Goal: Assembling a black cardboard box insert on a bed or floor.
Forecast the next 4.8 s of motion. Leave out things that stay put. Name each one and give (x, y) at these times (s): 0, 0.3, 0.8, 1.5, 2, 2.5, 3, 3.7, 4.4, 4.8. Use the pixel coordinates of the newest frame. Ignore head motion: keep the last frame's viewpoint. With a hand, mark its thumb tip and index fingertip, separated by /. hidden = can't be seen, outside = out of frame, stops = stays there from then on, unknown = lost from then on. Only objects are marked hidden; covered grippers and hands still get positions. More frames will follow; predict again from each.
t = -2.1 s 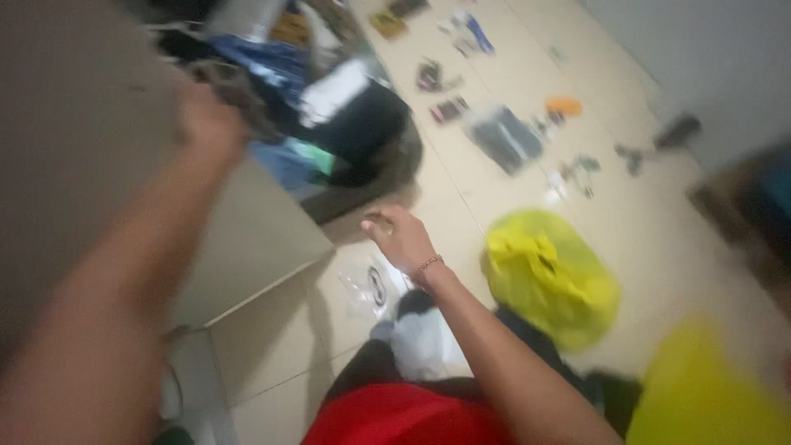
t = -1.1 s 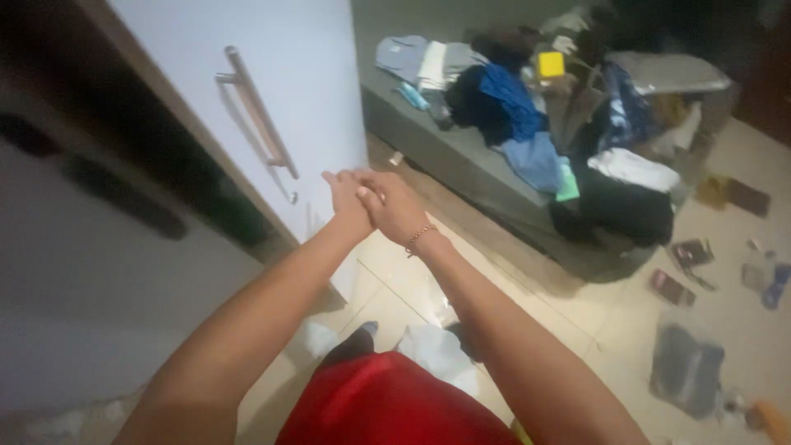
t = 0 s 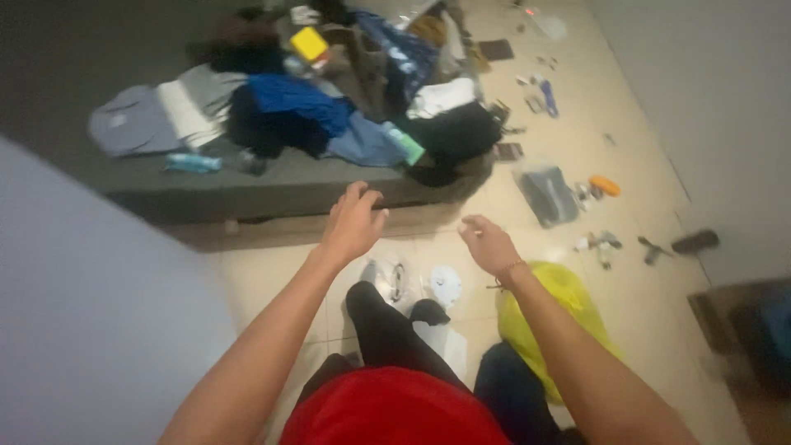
black cardboard insert with rectangular cutouts: hidden hidden hidden hidden (440, 7) (440, 7) (440, 7) (440, 7) outside outside
left hand: (385, 217)/(378, 198) (475, 228)/(473, 213) (594, 257)/(592, 247) (737, 121)/(724, 114) (663, 28)/(655, 31) outside outside outside outside outside
right hand: (462, 230)/(465, 220) (511, 238)/(515, 233) (626, 276)/(629, 273) (759, 107)/(751, 104) (693, 29)/(684, 33) outside outside (475, 10)/(458, 16) outside outside

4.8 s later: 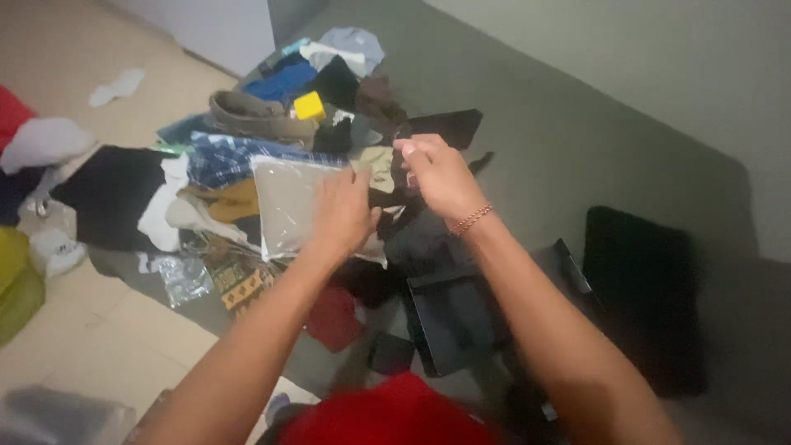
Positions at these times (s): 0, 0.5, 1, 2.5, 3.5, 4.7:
black cardboard insert with rectangular cutouts: (426, 192) (327, 233) (310, 213) (333, 199) (346, 188) (317, 193)
left hand: (380, 212)/(369, 179) (322, 203)/(326, 195) (284, 194)/(290, 190) (308, 160)/(327, 174) (298, 181)/(294, 174) (298, 199)/(301, 202)
right hand: (410, 147)/(397, 148) (391, 183)/(394, 170) (347, 222)/(376, 173) (381, 195)/(382, 178) (391, 196)/(383, 185) (385, 273)/(383, 277)

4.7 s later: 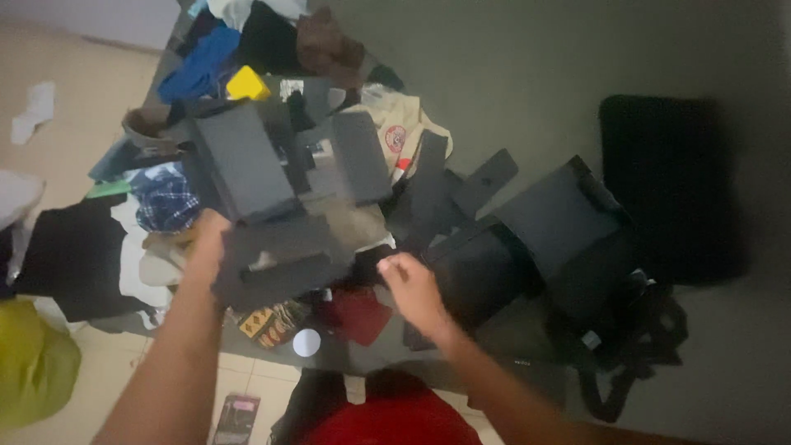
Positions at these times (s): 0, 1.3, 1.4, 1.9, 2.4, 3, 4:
black cardboard insert with rectangular cutouts: (278, 198) (291, 148) stops
black cardboard box with round hole: (426, 208) (416, 191) (398, 183) (323, 212) (325, 220) (327, 209) (347, 229)
left hand: (259, 211)/(266, 209) (397, 223)/(361, 177) (371, 200)/(359, 173) (268, 179)/(283, 171) (297, 168)/(315, 165) (242, 138)/(262, 141) (314, 247)/(315, 219)
right hand: (387, 264)/(386, 267) (423, 134)/(440, 114) (419, 115)/(426, 100) (365, 245)/(394, 121) (364, 248)/(367, 190) (409, 232)/(420, 208) (398, 206)/(387, 183)

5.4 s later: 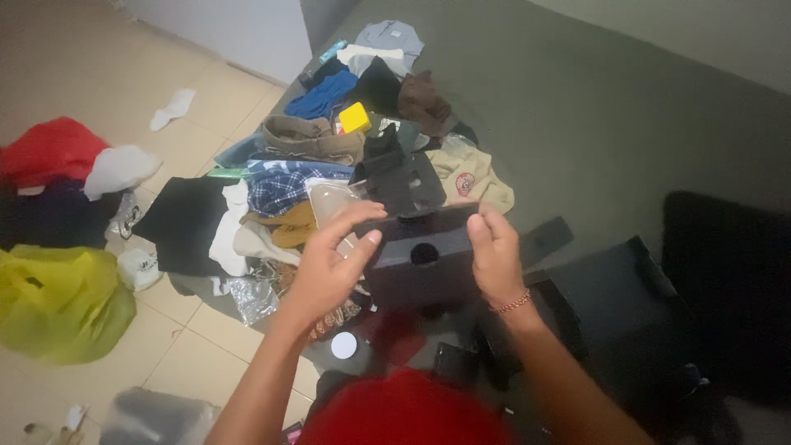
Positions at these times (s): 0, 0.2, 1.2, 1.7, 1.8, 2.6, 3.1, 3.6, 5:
black cardboard box with round hole: (424, 257) (423, 257) (419, 232) (407, 233) (402, 239) (389, 259) (388, 231) (387, 231) (383, 219)
left hand: (376, 238)/(380, 215) (366, 232)/(383, 228) (385, 241)/(366, 203) (342, 229)/(340, 216) (345, 216)/(346, 198) (383, 238)/(363, 172) (404, 271)/(355, 168) (382, 225)/(379, 199) (348, 233)/(362, 239)
right hand: (473, 217)/(457, 207) (468, 221)/(458, 204) (475, 206)/(469, 201) (449, 220)/(460, 172) (435, 227)/(433, 186) (407, 194)/(409, 168) (436, 233)/(422, 171) (403, 213)/(405, 181) (373, 261)/(369, 224)

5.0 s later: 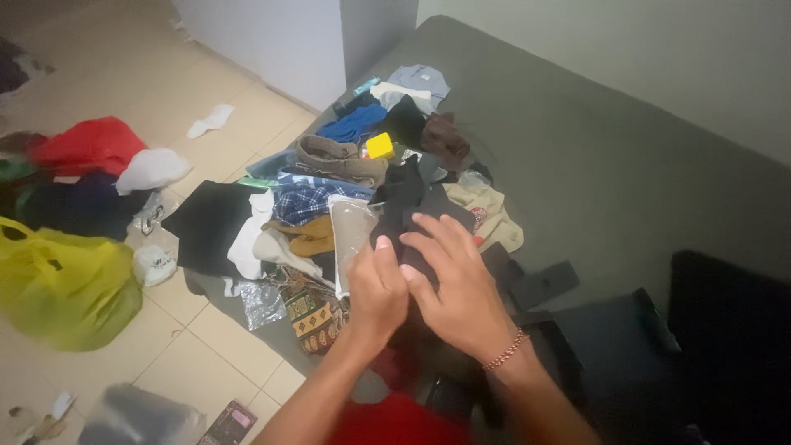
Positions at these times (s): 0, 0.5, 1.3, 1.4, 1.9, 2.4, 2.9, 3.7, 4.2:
black cardboard box with round hole: (420, 235) (419, 233) (420, 211) (424, 216) (424, 212) (427, 212) (434, 217) (431, 224) (425, 224)
left hand: (386, 245)/(395, 253) (382, 241)/(393, 256) (393, 210)/(396, 201) (397, 214)/(398, 201) (391, 213)/(402, 212) (388, 210)/(379, 194) (408, 215)/(386, 184) (393, 218)/(403, 218) (425, 225)/(392, 205)
right hand: (409, 271)/(408, 238) (406, 269)/(405, 239) (430, 215)/(449, 192) (430, 214)/(439, 195) (432, 222)/(464, 181) (431, 226)/(472, 185) (437, 227)/(458, 191) (447, 230)/(449, 207) (471, 224)/(447, 207)

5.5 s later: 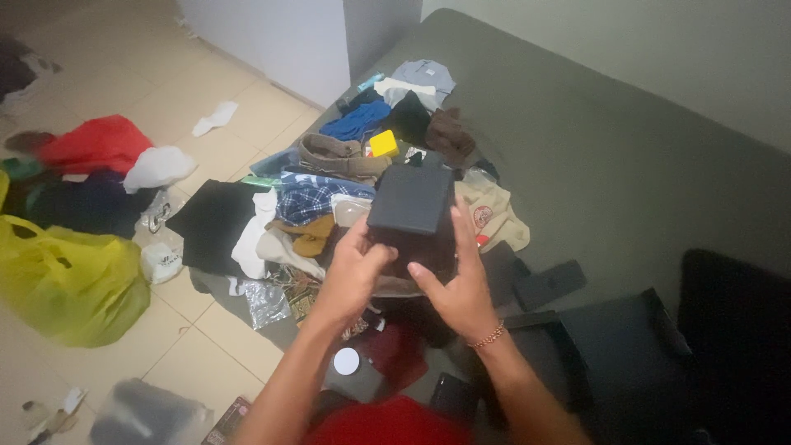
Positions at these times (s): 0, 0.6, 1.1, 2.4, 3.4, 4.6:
black cardboard box with round hole: (410, 220) (404, 213) (399, 224) (413, 238) (413, 245) (417, 234)
left hand: (391, 250)/(397, 215) (389, 255)/(394, 219) (379, 246)/(382, 218) (402, 238)/(372, 213) (386, 221)/(374, 198) (413, 229)/(368, 176)
right hand: (414, 268)/(455, 205) (426, 259)/(473, 223) (416, 263)/(434, 205) (456, 246)/(425, 240) (440, 264)/(433, 235) (423, 287)/(430, 236)

